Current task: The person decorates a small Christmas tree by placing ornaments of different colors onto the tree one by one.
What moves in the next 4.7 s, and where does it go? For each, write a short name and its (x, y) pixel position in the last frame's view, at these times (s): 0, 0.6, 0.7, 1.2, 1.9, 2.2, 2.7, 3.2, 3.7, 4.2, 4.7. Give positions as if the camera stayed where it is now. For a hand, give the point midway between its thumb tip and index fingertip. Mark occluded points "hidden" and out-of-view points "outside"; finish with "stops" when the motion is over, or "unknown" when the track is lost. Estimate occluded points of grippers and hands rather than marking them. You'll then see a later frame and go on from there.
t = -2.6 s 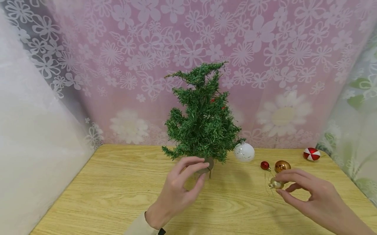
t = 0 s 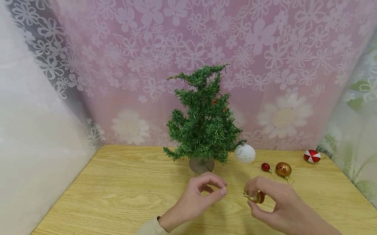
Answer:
small pale gold ball ornament: (256, 196) (256, 202) (255, 202) (228, 197) (217, 171) (211, 165) (208, 162) (207, 167) (212, 166) (224, 163) (224, 163)
left hand: (229, 190) (232, 194) (232, 193) (228, 188) (211, 164) (206, 155) (205, 150) (205, 155) (185, 144) (183, 139) (186, 145)
right hand: (252, 200) (246, 203) (244, 201) (241, 195) (228, 172) (220, 161) (215, 155) (215, 162) (217, 162) (243, 166) (278, 158)

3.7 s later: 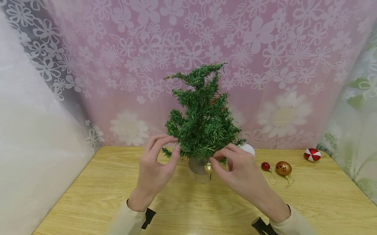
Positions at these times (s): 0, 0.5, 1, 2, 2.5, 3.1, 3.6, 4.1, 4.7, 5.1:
small pale gold ball ornament: (209, 168) (232, 158) stops
large shiny copper ball ornament: (283, 168) (283, 168) (283, 168) (283, 168) (284, 172) (286, 175) (286, 173) (282, 170) (279, 169) (271, 170)
left hand: (183, 144) (181, 139) (185, 146) (200, 157) (210, 159) (220, 158) (225, 157) (215, 155) (207, 169) (212, 174)
right hand: (216, 162) (242, 166) (278, 158) (280, 168) (283, 171) (285, 175) (283, 171) (283, 169) (282, 170) (277, 173)

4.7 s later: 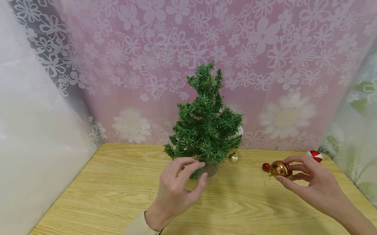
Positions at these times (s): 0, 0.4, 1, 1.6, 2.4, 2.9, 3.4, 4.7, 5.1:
large shiny copper ball ornament: (281, 170) (274, 171) (259, 178) (251, 184) (252, 196) (255, 196) (250, 192) (219, 159) (209, 167)
left hand: (209, 168) (214, 173) (233, 187) (233, 188) (223, 180) (227, 183) (227, 179) (214, 137) (213, 141)
right hand: (283, 171) (278, 174) (266, 181) (257, 186) (247, 196) (242, 194) (240, 186) (226, 139) (220, 147)

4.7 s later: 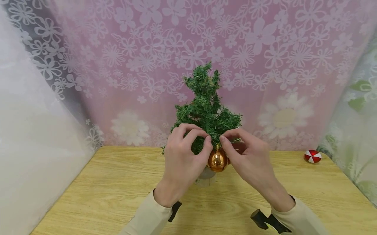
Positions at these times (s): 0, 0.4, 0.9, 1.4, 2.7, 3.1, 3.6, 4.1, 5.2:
small green Christmas tree: (204, 121) (204, 121) (204, 121) (204, 121) (204, 121) (204, 122) (205, 122) (210, 124) (218, 122)
large shiny copper ball ornament: (217, 161) (208, 168) (257, 141) stops
small dark red ball ornament: (266, 168) (266, 168) (266, 168) (266, 168) (266, 168) (266, 168) (266, 169) (271, 173) (278, 176)
left hand: (212, 139) (212, 142) (201, 140) (182, 136) (181, 136) (181, 139) (181, 146) (197, 156) (243, 156)
right hand: (224, 140) (219, 149) (224, 153) (268, 158) (274, 163) (267, 165) (266, 170) (271, 174) (277, 178)

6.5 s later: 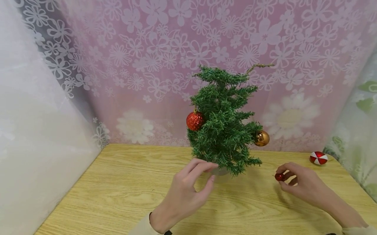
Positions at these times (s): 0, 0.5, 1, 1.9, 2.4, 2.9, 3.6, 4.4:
small dark red ball ornament: (279, 176) (275, 176) (269, 182) (247, 193) (253, 194) (259, 201) (229, 200) (241, 195)
left hand: (220, 171) (218, 176) (225, 186) (239, 198) (228, 191) (225, 188) (228, 187) (232, 171)
right hand: (280, 178) (279, 177) (275, 183) (254, 193) (255, 195) (251, 199) (242, 194) (250, 179)

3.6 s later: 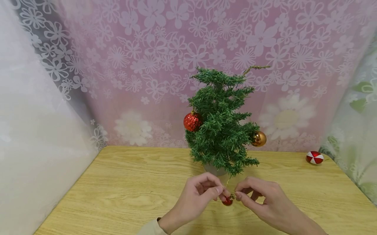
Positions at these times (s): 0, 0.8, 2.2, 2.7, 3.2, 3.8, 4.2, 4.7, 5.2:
small dark red ball ornament: (227, 200) (238, 195) (230, 162) stops
red and white striped ornament: (315, 157) (315, 157) (315, 157) (315, 157) (315, 157) (315, 157) (314, 156) (314, 156) (316, 172)
left hand: (226, 187) (229, 171) (231, 145) (228, 149) (198, 143) (202, 145) (203, 144) (210, 150) (211, 151)
right hand: (240, 194) (248, 179) (243, 149) (243, 154) (286, 149) (310, 148) (314, 152) (313, 154) (322, 174)

